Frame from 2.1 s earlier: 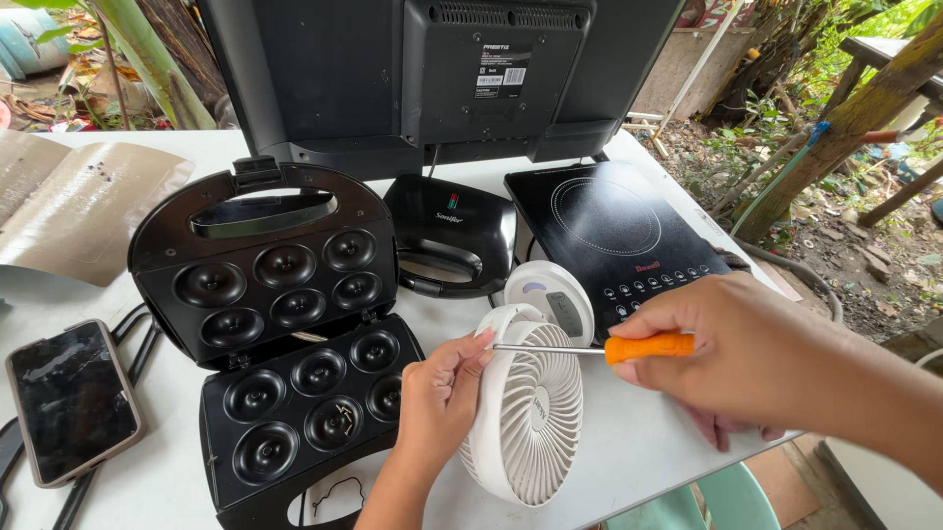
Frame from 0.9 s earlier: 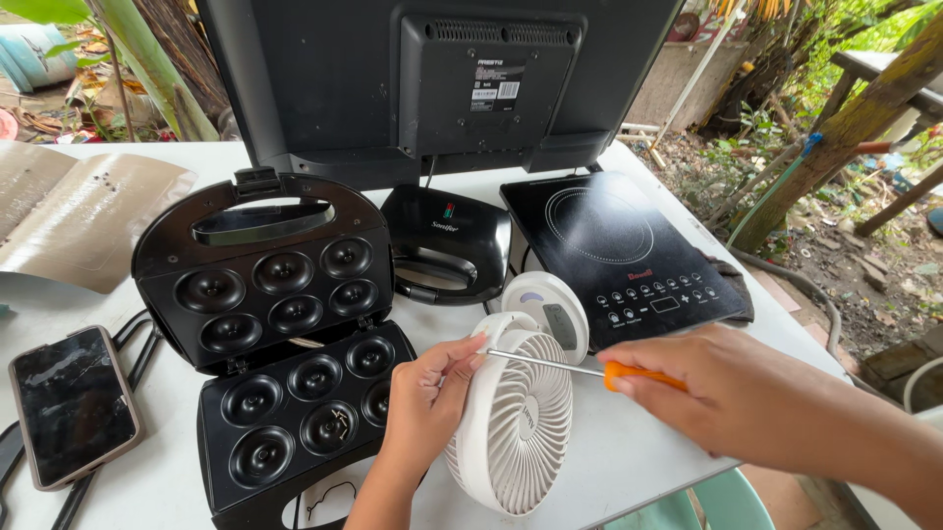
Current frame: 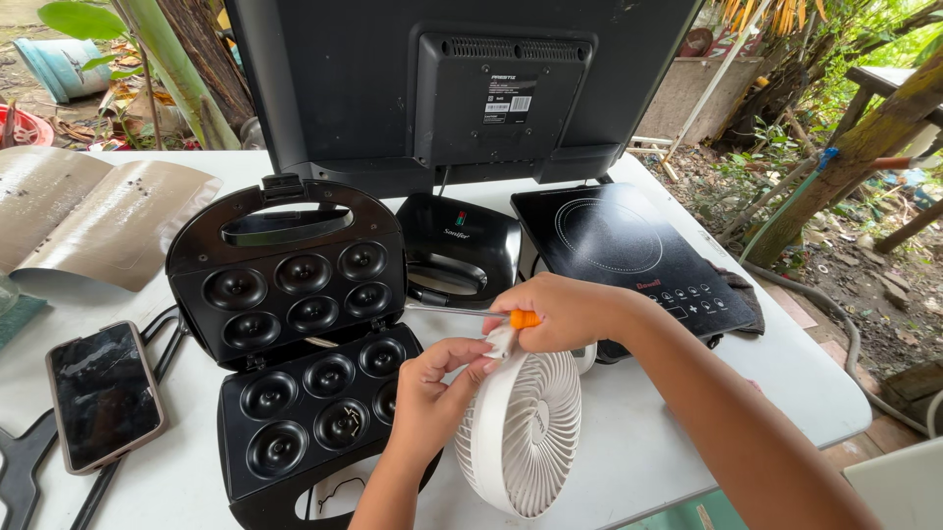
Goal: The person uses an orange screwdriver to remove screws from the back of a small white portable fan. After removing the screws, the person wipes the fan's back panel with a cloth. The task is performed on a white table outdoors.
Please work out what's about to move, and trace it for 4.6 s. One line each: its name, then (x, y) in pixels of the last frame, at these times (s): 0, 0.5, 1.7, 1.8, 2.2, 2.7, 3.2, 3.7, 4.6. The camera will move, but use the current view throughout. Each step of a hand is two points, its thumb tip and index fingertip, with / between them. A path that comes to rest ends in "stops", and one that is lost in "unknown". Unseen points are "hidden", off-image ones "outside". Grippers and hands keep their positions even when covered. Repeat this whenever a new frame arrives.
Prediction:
small white portable fan: (522, 420) (513, 351) (524, 300) (521, 298) (511, 294) (509, 295) (508, 297) (514, 301) (519, 306)
orange-handled screwdriver: (516, 318) (631, 311) (601, 327) (596, 326) (591, 333) (590, 333) (587, 334) (588, 333) (593, 341)
left hand: (489, 364)/(488, 349) (370, 315)/(428, 291) (439, 317)/(443, 289) (440, 317)/(437, 285) (474, 329)/(424, 280) (468, 329)/(420, 283) (471, 332)/(441, 295) (474, 341)/(441, 309) (456, 347)/(442, 301)
right hand: (536, 341)/(497, 334) (608, 324)/(588, 293) (592, 321)/(588, 293) (588, 319)/(582, 290) (580, 322)/(584, 287) (572, 333)/(583, 285) (571, 328)/(582, 285) (576, 326)/(580, 291) (580, 326)/(578, 305)

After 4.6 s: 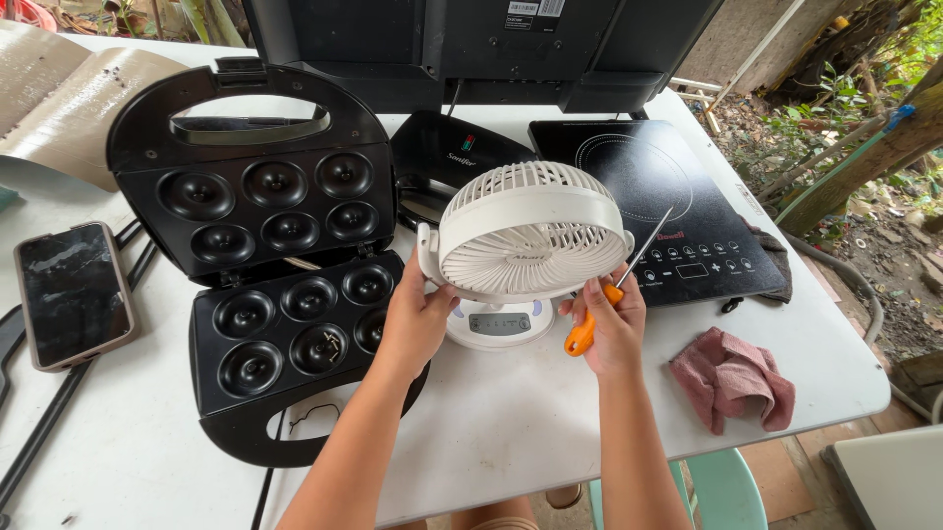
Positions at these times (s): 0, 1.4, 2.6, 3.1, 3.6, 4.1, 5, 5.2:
small white portable fan: (526, 250) (539, 264) (470, 248) (487, 251) (528, 273) (537, 288) (527, 287) (528, 285)
orange-handled screwdriver: (607, 297) (640, 256) (555, 339) (517, 376) stops
left hand: (452, 288)/(441, 237) (499, 351)/(481, 275) (448, 333)/(447, 235) (473, 347)/(459, 252) (505, 378)/(497, 276) (511, 378)/(510, 281) (506, 358)/(505, 277) (509, 358)/(507, 281)
right hand: (592, 278)/(593, 255) (636, 187)/(612, 205) (561, 336)/(571, 310) (571, 341)/(581, 315) (609, 311)/(612, 285) (607, 279)/(610, 260) (348, 366)/(349, 374) (343, 365)/(346, 369)

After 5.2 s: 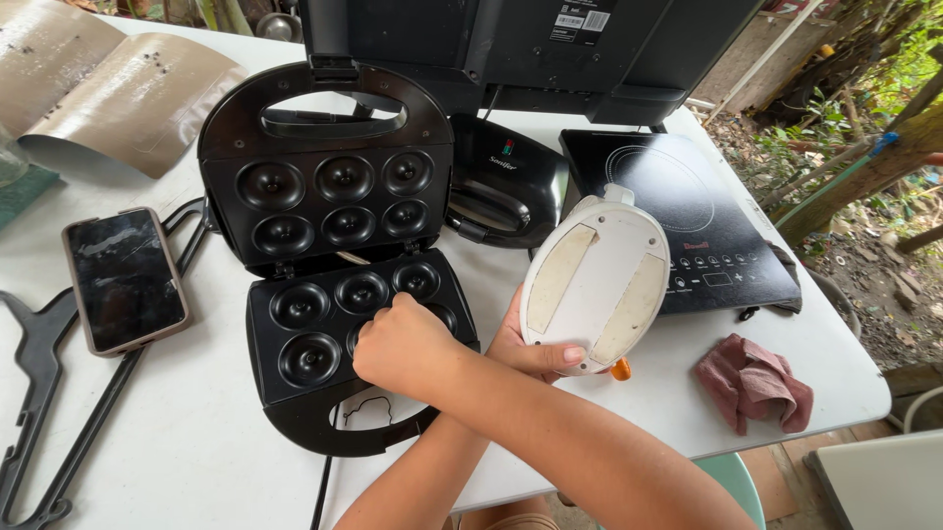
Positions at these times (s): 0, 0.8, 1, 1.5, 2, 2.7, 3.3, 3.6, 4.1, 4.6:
small white portable fan: (594, 283) (622, 300) (621, 302) (609, 298) (612, 274) (599, 290) (617, 273) (606, 293) stops
left hand: (580, 350)/(567, 279) (608, 375)/(598, 294) (611, 382)/(598, 294) (618, 389)/(598, 289) (605, 384)/(595, 298) (597, 391)/(608, 286) (605, 394)/(602, 302) (607, 400)/(611, 300) (606, 401)/(609, 300) (614, 404)/(608, 302)
right hand: (396, 356)/(400, 360) (710, 277)/(710, 261) (699, 267)/(696, 254) (682, 252)/(682, 235) (512, 365)/(493, 338) (407, 341)/(403, 344) (463, 344)/(459, 323) (630, 240)/(634, 226) (627, 235)/(633, 225) (635, 241)/(638, 228)

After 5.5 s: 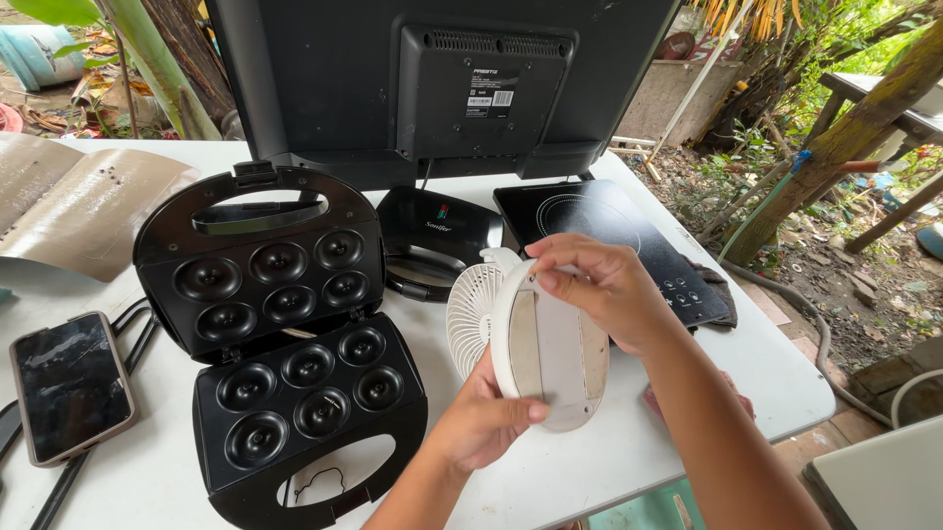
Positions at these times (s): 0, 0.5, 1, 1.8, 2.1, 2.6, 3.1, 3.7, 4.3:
orange-handled screwdriver: hidden hidden hidden (741, 347) (742, 342) (690, 320) (685, 318) stops
left hand: (541, 411)/(540, 324) (545, 432)/(536, 335) (539, 442)/(539, 358) (544, 443)/(539, 361) (545, 442)/(536, 360) (545, 441)/(538, 362) (541, 440)/(530, 361) stops
right hand: (543, 279)/(534, 273) (583, 283)/(576, 260) (566, 408)/(576, 382) (786, 371)/(838, 336) (782, 370)/(860, 345) (674, 377)/(769, 302) (670, 340)/(749, 287) (714, 350)/(766, 282) (703, 345)/(775, 271)

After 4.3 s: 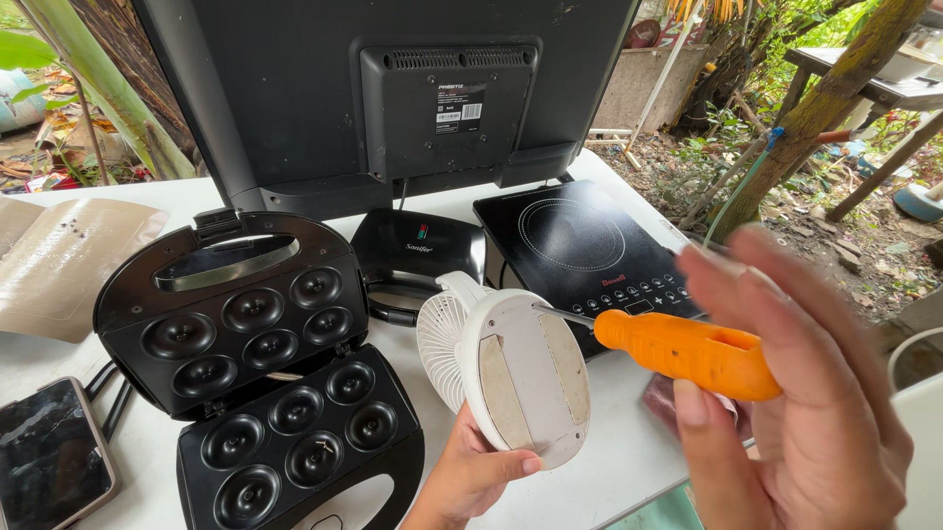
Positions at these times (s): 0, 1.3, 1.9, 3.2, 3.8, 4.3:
orange-handled screwdriver: (659, 342) (645, 328) (642, 325) (645, 326) (653, 329) (661, 327)
right hand: (679, 375)/(746, 293) (627, 341)/(711, 299) (644, 331)/(704, 288) (616, 338)/(723, 284) (640, 334)/(741, 300) (654, 326)/(757, 298)

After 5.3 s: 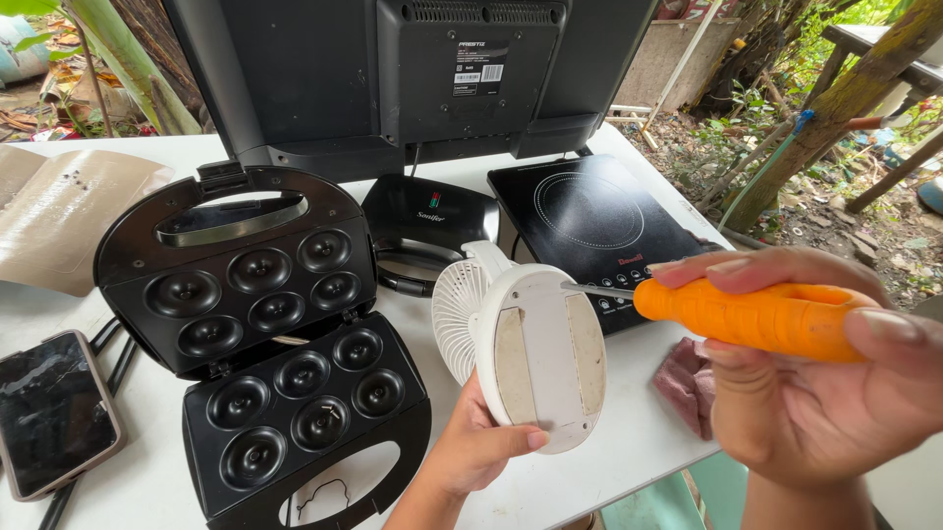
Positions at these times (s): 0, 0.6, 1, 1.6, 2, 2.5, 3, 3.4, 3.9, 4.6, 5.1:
orange-handled screwdriver: (715, 309) (717, 309) (716, 313) (752, 338) (726, 319) (760, 338) (736, 323) (736, 346) (735, 344) (738, 359) (726, 353)
right hand: (707, 337)/(835, 313) (690, 342)/(811, 296) (695, 332)/(818, 276) (701, 321)/(824, 313) (684, 335)/(818, 292) (711, 314)/(822, 299) (665, 337)/(786, 296) (661, 305)/(800, 318) (659, 345)/(715, 314) (668, 342)/(812, 320) (654, 329)/(785, 307)

